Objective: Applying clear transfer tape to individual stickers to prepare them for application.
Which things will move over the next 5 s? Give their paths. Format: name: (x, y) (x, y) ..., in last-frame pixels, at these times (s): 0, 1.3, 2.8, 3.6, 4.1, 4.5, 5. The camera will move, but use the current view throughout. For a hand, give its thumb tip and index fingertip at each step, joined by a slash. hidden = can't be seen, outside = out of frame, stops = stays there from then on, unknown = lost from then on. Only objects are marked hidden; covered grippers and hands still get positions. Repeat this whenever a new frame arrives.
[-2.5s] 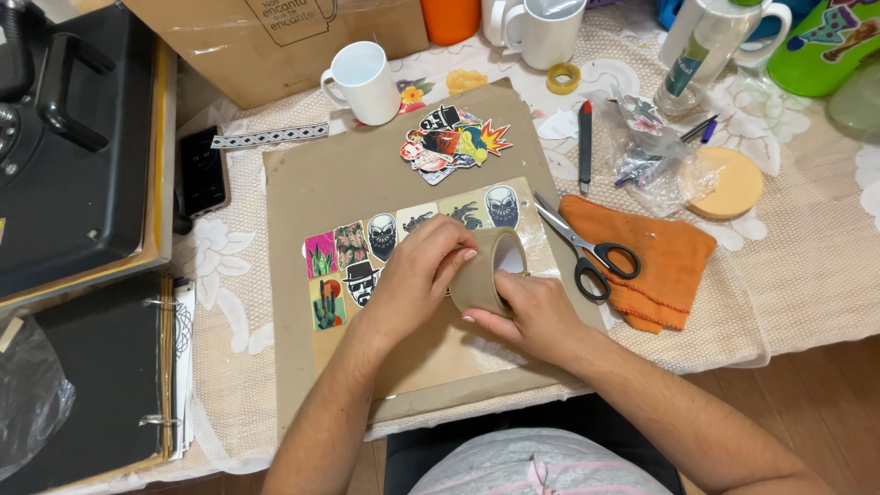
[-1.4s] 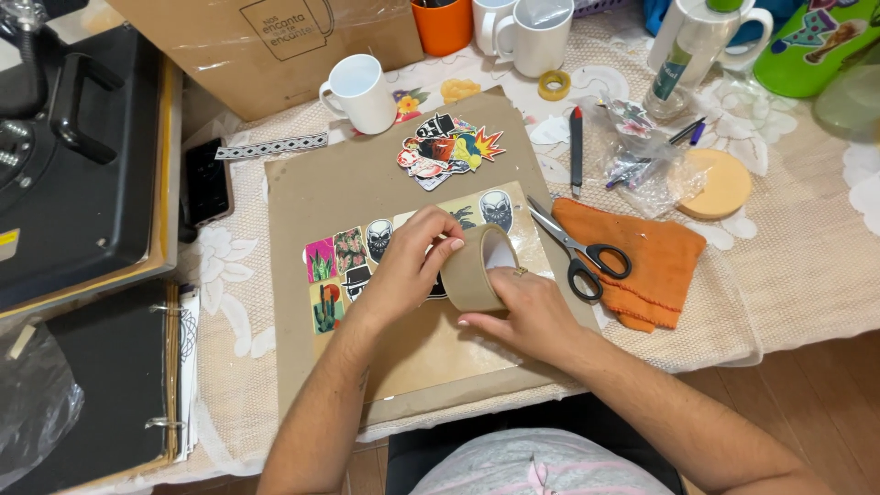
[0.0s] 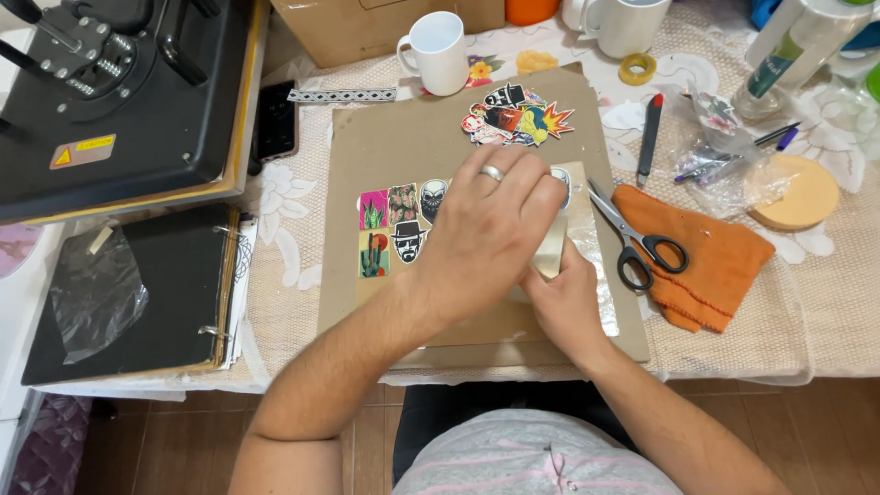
black-handled scissors: (631, 239) (655, 247) (635, 209) (625, 201) (636, 189) (644, 207) (616, 206)
left hand: (542, 192)/(547, 197) (531, 179)/(537, 189) (537, 170)/(543, 179) (546, 209)/(578, 127) (538, 202)/(562, 113) (537, 197)/(564, 109) (534, 195)/(559, 106)
right hand: (514, 263)/(532, 258) (670, 280)/(668, 259) (636, 261)/(627, 221) (637, 235)/(628, 199) (665, 184)/(665, 183) (654, 257)/(653, 214) (624, 257)/(623, 223)

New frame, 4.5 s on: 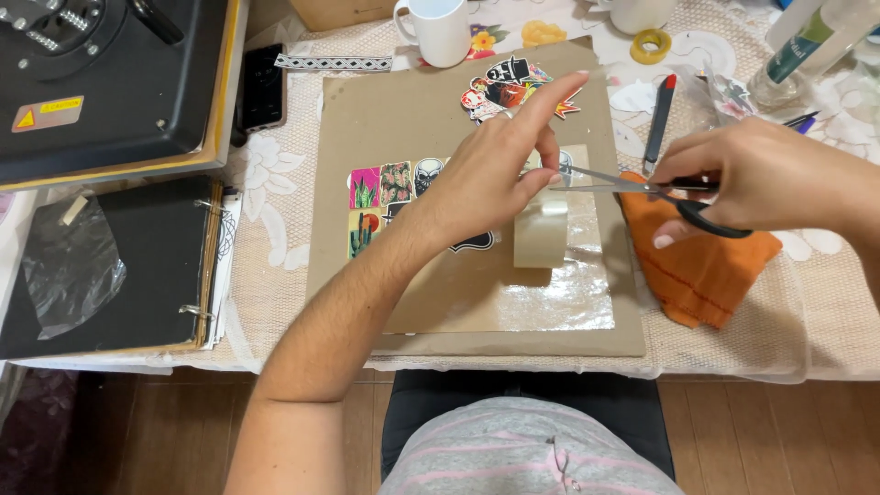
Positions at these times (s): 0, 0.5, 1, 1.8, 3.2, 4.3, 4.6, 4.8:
black-handled scissors: (657, 190) (628, 188) (622, 186) (618, 214) (618, 219) (615, 202) (685, 153) (593, 239)
left hand: (545, 176)/(582, 79) (543, 174)/(577, 75) (520, 127)/(466, 13) (427, 27)/(359, 36) (435, 15)/(418, 25) (542, 206)/(548, 200) (544, 198)/(545, 198) (541, 192)/(545, 189)
right hand: (665, 244)/(665, 198) (633, 243)/(634, 207) (648, 210)/(632, 207) (635, 243)/(647, 222) (629, 245)/(648, 230) (670, 197)/(653, 204) (651, 188)/(668, 169) (551, 279)/(590, 248)

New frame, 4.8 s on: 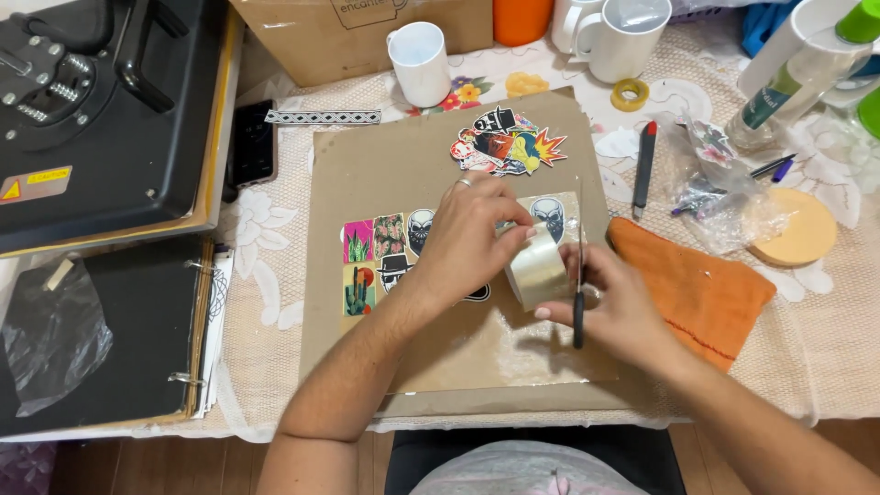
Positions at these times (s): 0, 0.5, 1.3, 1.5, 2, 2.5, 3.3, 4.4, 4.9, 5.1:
wide roll of clear tape: (536, 271) (525, 290) (514, 301) (513, 302) (515, 301) (516, 298) (525, 299) stops
black-handled scissors: (579, 272) (565, 272) (635, 285) (628, 272) (613, 259) (618, 256) (619, 262) (602, 262) (607, 265) (611, 267)
white ceramic mug: (419, 65) (419, 65) (419, 65) (419, 65) (419, 65) (419, 65) (416, 42) (422, 71) stops
left hand: (525, 231)/(529, 228) (538, 221)/(538, 222) (539, 232)/(533, 235) (536, 228)/(534, 233) (539, 232)/(532, 235) (538, 221)/(530, 225) (443, 78)/(447, 5) (414, 76)/(405, 84) (416, 70)/(402, 88) (413, 70)/(395, 88)
right hand: (541, 313)/(576, 282) (518, 291)/(557, 260) (638, 350)/(647, 294) (626, 330)/(650, 290) (613, 320)/(631, 281) (618, 311)/(634, 275) (629, 303)/(643, 280) (615, 302)/(621, 271) (622, 305)/(631, 276) (622, 306)/(634, 278)

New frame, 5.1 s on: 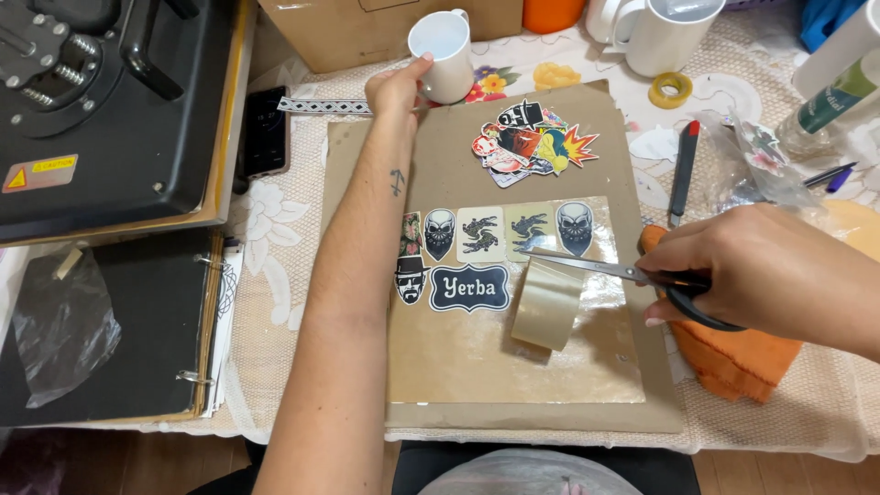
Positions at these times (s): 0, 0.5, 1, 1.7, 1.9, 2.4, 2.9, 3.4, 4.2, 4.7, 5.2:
wide roll of clear tape: (547, 308) (547, 308) (547, 308) (547, 308) (547, 308) (536, 318) (536, 321) (534, 318) (538, 309) stops
black-handled scissors: (638, 275) (633, 276) (636, 278) (624, 278) (620, 280) (627, 279) (647, 300) (631, 293) (622, 283) stops
left hand: (431, 54)/(410, 74) (441, 63)/(428, 40) (440, 61)/(443, 60) (468, 176)/(472, 131) (514, 301)/(514, 198) (538, 283)/(564, 201) (547, 278)/(576, 191) (546, 273)/(575, 187) (464, 93)/(425, 106) (440, 67)/(413, 100) (440, 61)/(416, 98)
right hand: (649, 318)/(663, 288) (648, 309)/(689, 295) (649, 308)/(691, 295) (640, 315)/(660, 289) (637, 315)/(640, 285) (681, 287)/(661, 277) (654, 359)/(673, 314) (630, 350)/(649, 311) (628, 334)/(639, 295) (624, 326)/(649, 301) (626, 326)/(668, 304)

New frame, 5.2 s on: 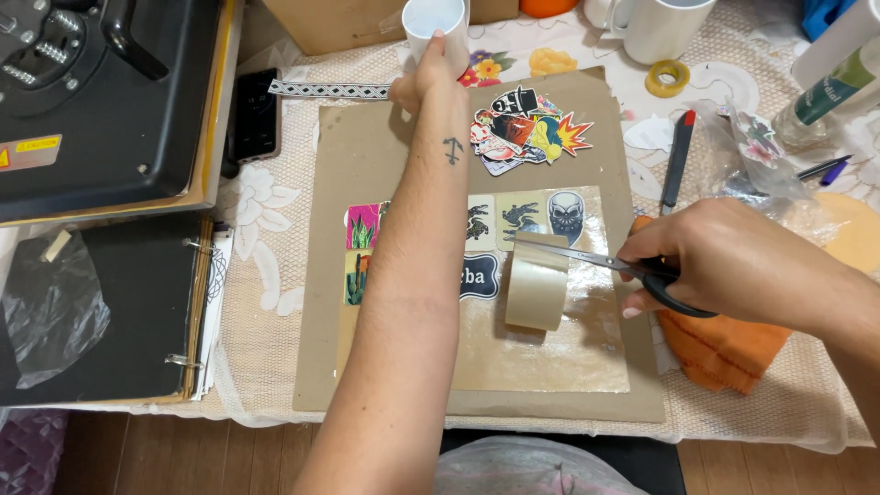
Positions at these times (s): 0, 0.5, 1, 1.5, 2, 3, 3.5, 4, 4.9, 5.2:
wide roll of clear tape: (536, 289) (536, 289) (531, 289) (538, 269) (532, 275) (519, 294) (517, 295) (518, 294) (525, 296) (525, 296)
black-handled scissors: (622, 265) (616, 256) (614, 248) (587, 285) (580, 272) (631, 272) (630, 266) (632, 261) (633, 263) (632, 283)
left hand: (439, 34)/(414, 74) (530, 177)/(474, 56) (540, 253)/(559, 142) (543, 231)/(558, 130) (554, 222)/(553, 131) (544, 229)/(563, 121) (541, 226)/(566, 118) (540, 226)/(570, 118) (504, 38)/outside (471, 31)/outside
right hand: (621, 307)/(664, 284) (629, 288)/(672, 271) (663, 253)/(664, 260) (530, 315)/(576, 301) (528, 280)/(568, 263) (626, 341)/(655, 298) (624, 329)/(645, 290) (629, 320)/(650, 285) (640, 314)/(658, 291) (641, 327)/(656, 299)

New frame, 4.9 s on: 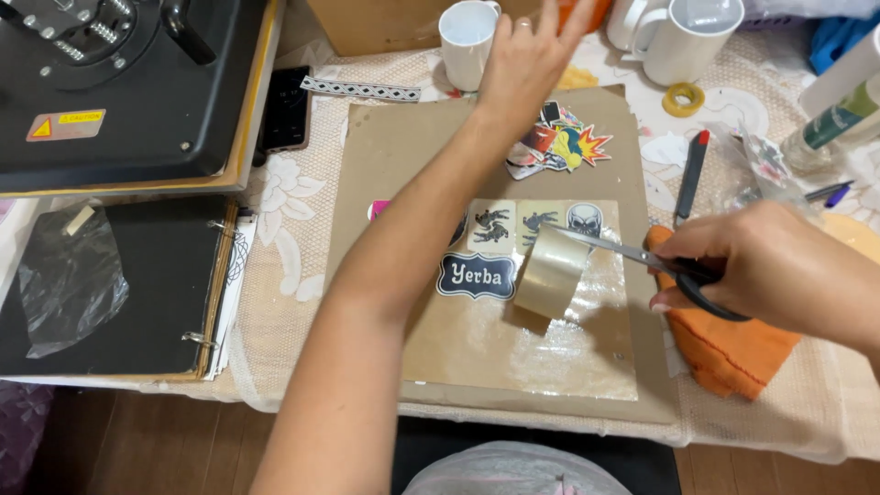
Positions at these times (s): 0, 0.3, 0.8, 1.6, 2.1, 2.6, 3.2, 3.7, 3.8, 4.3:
black-handled scissors: (650, 258) (647, 279) (636, 276) (626, 278) (632, 281) (633, 270) (685, 245) (612, 297) (602, 292) (585, 299)
white ceramic mug: (467, 44) (462, 41) (487, 79) (466, 82) (466, 81) (466, 78) (474, 82) stops
left hand: (533, 48)/outside (498, 42)/outside (447, 88)/outside (450, 84)/(380, 86) (451, 77)/(397, 94) (450, 76)/(363, 81) (528, 151)/(466, 77) (574, 241)/(585, 140) (571, 242)/(586, 137) (569, 237)/(600, 138)
right hand: (655, 306)/(673, 285) (655, 320)/(670, 294) (647, 317)/(651, 286) (638, 321)/(642, 291) (642, 322)/(648, 295) (642, 303)/(663, 288) (641, 283)/(654, 270) (561, 329)/(593, 317) (548, 325)/(583, 316) (536, 323)/(569, 318)

